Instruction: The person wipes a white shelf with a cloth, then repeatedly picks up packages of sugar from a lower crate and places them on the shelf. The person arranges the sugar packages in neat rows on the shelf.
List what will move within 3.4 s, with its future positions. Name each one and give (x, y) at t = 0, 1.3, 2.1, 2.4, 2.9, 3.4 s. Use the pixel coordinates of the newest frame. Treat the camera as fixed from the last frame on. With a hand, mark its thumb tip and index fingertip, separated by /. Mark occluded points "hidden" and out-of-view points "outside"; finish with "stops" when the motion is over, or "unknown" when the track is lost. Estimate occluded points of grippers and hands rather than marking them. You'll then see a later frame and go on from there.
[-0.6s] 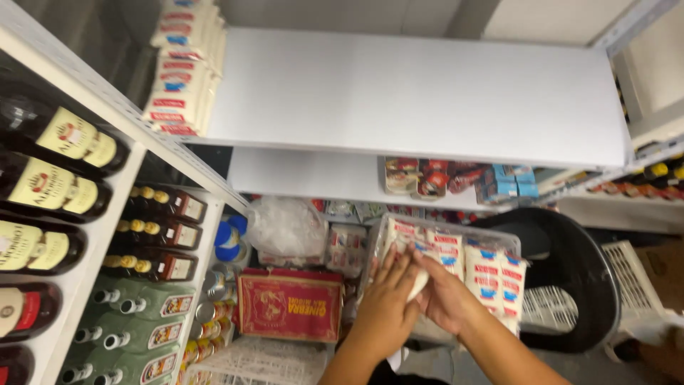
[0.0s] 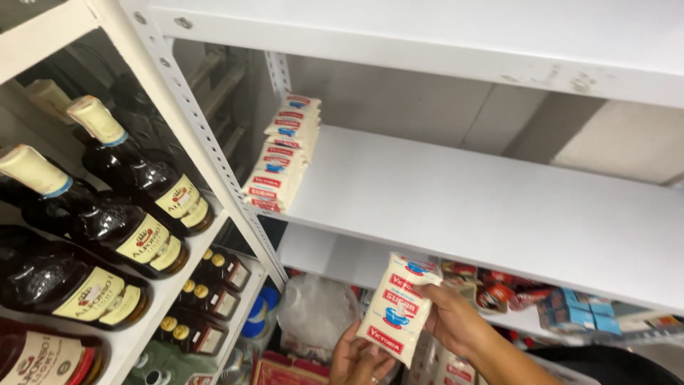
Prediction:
white Victoria sugar packet: (399, 308) (297, 117) (295, 116) (294, 112) (289, 118) (289, 118)
left hand: (372, 346)/(359, 321) (262, 136)/(270, 132) (266, 122)/(268, 116) (266, 126)/(269, 117) (261, 144)/(269, 129) (271, 232)/(282, 214)
right hand: (417, 286)/(403, 283) (316, 101)/(317, 97) (312, 101)/(310, 101) (311, 89)/(316, 88) (308, 121)/(316, 99) (315, 229)/(313, 207)

